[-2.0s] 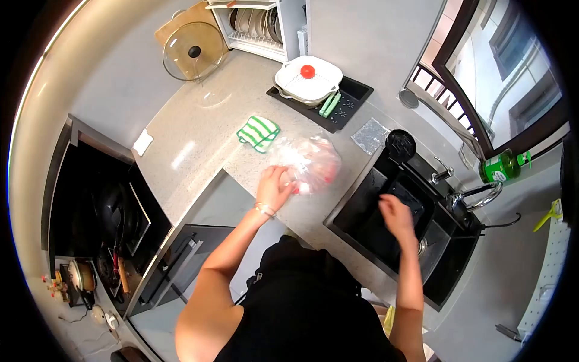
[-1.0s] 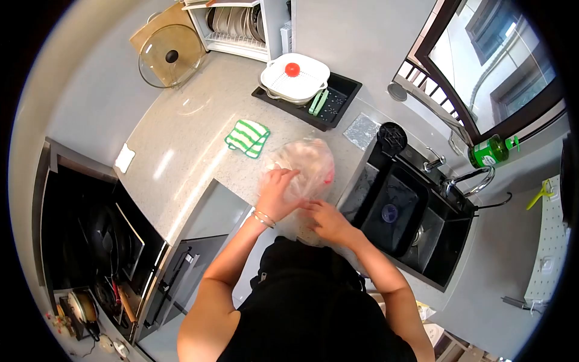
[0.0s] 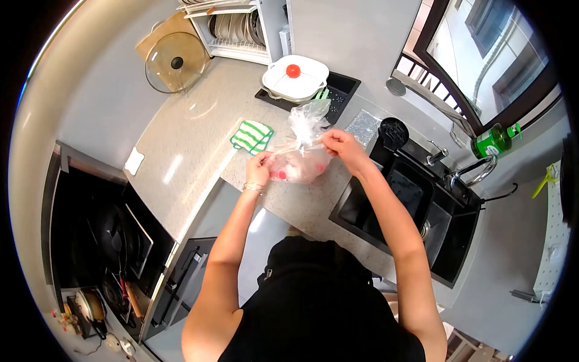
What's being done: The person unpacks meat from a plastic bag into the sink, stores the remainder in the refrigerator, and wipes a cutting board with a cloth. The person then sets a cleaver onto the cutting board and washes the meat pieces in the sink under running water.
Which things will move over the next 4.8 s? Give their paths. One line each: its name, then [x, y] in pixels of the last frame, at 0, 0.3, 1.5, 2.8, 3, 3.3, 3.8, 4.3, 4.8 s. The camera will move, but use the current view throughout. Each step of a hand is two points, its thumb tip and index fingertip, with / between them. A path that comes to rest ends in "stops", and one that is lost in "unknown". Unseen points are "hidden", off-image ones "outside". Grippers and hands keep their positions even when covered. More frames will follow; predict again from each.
clear plastic bag of meat: [299, 157] [299, 156] [290, 162] [294, 164] [295, 163] [295, 165] stops
left hand: [273, 158]/[274, 158] [276, 176]/[268, 160] [296, 204]/[292, 200] [308, 202]/[303, 197] [299, 188]/[295, 183] [304, 199]/[302, 195] [261, 199]/[256, 198] [303, 197]/[307, 189] [270, 192]/[272, 192]
right hand: [323, 139]/[320, 143] [288, 182]/[284, 182] [307, 182]/[305, 171] [313, 197]/[317, 192] [313, 198]/[318, 192] [324, 188]/[327, 182] [339, 181]/[344, 173] [316, 182]/[315, 176] [309, 198]/[301, 195]

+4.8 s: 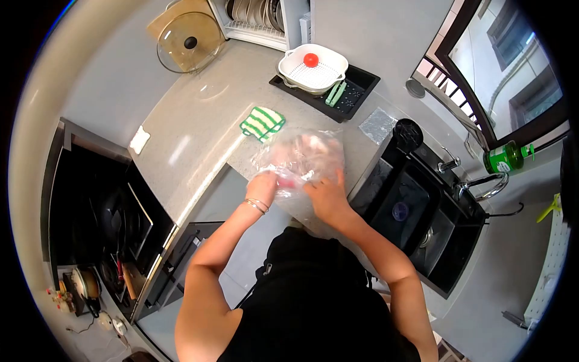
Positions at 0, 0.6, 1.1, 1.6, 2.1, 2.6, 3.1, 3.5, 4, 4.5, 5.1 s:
clear plastic bag of meat: [303, 162] [299, 162] [314, 165] [326, 177] [322, 170] [324, 173] [329, 173] [332, 170] [334, 171] [339, 168] [343, 175]
left hand: [278, 184]/[279, 184] [273, 175]/[279, 173] [280, 137]/[283, 136] [314, 173]/[317, 168] [285, 198]/[287, 193] [315, 190]/[314, 186] [335, 202]/[338, 193] [345, 198]/[343, 195] [344, 198]/[344, 197] [344, 194]/[343, 192] [342, 212]/[341, 208]
right hand: [318, 195]/[309, 191] [310, 203]/[315, 187] [348, 204]/[354, 196] [315, 179]/[319, 175] [362, 156]/[355, 154] [353, 173]/[347, 172] [366, 200]/[368, 200] [358, 204]/[362, 197] [352, 200]/[360, 199] [351, 191]/[356, 190] [361, 204]/[363, 200]

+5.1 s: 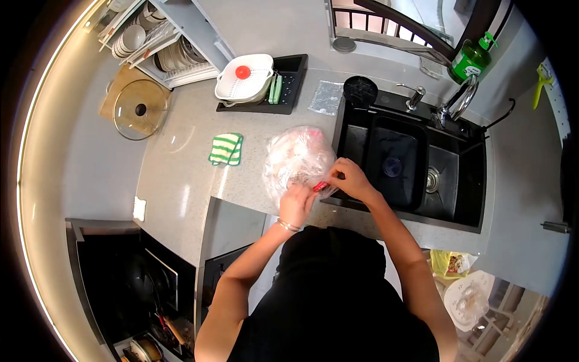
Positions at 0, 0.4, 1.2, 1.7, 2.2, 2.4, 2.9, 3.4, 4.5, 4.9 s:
clear plastic bag of meat: [299, 161] [302, 163] [305, 167] [291, 169] [284, 168] [284, 171] [281, 173] [283, 173] [277, 169] [277, 170]
left hand: [314, 195]/[311, 193] [328, 187]/[319, 177] [317, 206]/[318, 198] [271, 210]/[276, 203] [281, 206]/[287, 207] [288, 212]/[289, 210] [274, 216]/[284, 216] [285, 212]/[291, 212] [283, 205]/[285, 207] [289, 207]/[272, 204]
right hand: [330, 180]/[331, 176] [337, 177]/[329, 173] [341, 168]/[343, 167] [315, 181]/[313, 177] [291, 204]/[284, 200] [289, 204]/[279, 197] [287, 203]/[283, 200] [292, 205]/[285, 197] [280, 188]/[282, 180] [284, 182]/[283, 178]

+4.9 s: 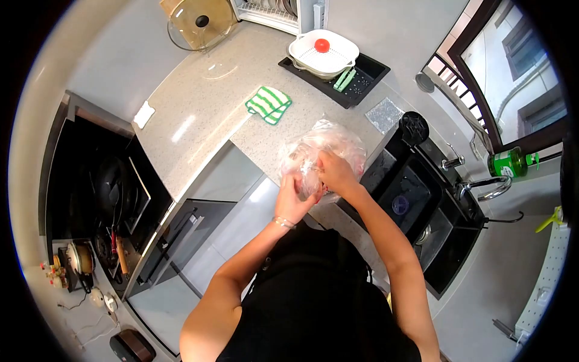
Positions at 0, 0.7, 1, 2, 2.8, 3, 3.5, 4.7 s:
clear plastic bag of meat: [322, 155] [320, 156] [319, 156] [320, 155] [323, 162] [327, 164] stops
raw chicken drumette: hidden hidden hidden hidden [326, 183] [381, 188] [406, 217] [406, 217]
left hand: [314, 195]/[301, 183] [301, 192]/[297, 187] [298, 193]/[300, 188] [306, 197]/[308, 173] [301, 199]/[305, 175] stops
right hand: [321, 169]/[322, 164] [339, 151]/[340, 142] [333, 161]/[337, 147] [315, 177]/[317, 176] [343, 189]/[345, 181] [394, 196]/[395, 193] [459, 202]/[452, 196] [472, 194]/[476, 195]

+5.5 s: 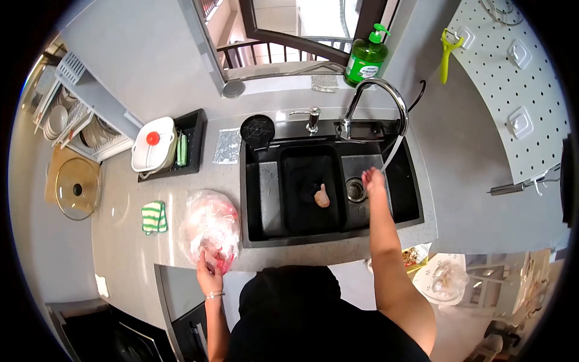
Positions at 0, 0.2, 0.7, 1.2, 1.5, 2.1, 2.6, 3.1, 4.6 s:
clear plastic bag of meat: [210, 228] [209, 228] [202, 234] [199, 233] [203, 229] [207, 226] [209, 229] [204, 232] [203, 228]
raw chicken drumette: hidden hidden hidden hidden hidden [210, 254] [312, 209] hidden [310, 210]
left hand: [215, 269]/[203, 250] [214, 266]/[202, 249] [213, 266]/[196, 248] [213, 265]/[197, 249] [216, 266]/[201, 248] [214, 266]/[200, 248] [215, 266]/[200, 248] [214, 265]/[198, 249] [214, 257]/[199, 241]
right hand: [372, 166]/[370, 166] [382, 164]/[383, 165] [334, 194]/[334, 185] [217, 258]/[211, 254] [219, 256]/[216, 249] [215, 258]/[211, 253] [312, 202]/[316, 202] [259, 214]/[257, 203] [288, 202]/[289, 198]

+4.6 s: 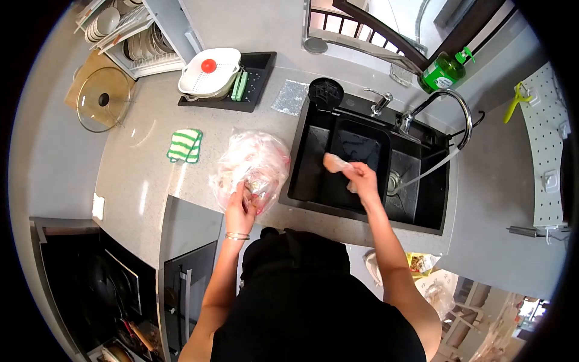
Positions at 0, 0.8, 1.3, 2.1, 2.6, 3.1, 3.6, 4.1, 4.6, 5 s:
clear plastic bag of meat: [251, 169] [247, 171] [238, 165] [247, 170] [253, 169] [249, 168] [245, 166] [245, 161] [248, 162] [251, 165]
raw chicken drumette: [337, 164] [338, 177] [339, 183] stops
raw chicken drumette: hidden hidden hidden [292, 183] [349, 169] [344, 160] stops
left hand: [252, 203]/[242, 181] [249, 206]/[245, 186] [239, 201]/[233, 183] [237, 205]/[231, 189] [244, 204]/[239, 184] [241, 206]/[235, 188] [240, 207]/[233, 189] [240, 195]/[236, 176] [243, 197]/[240, 179] [241, 201]/[238, 183]
right hand: [345, 170]/[346, 167] [293, 176]/[291, 171] [244, 176]/[245, 174] [298, 199]/[297, 183] [347, 170]/[355, 172] [261, 202]/[261, 197] [249, 200]/[251, 197] [250, 179]/[253, 177] [250, 187]/[251, 184] [265, 193]/[264, 189]

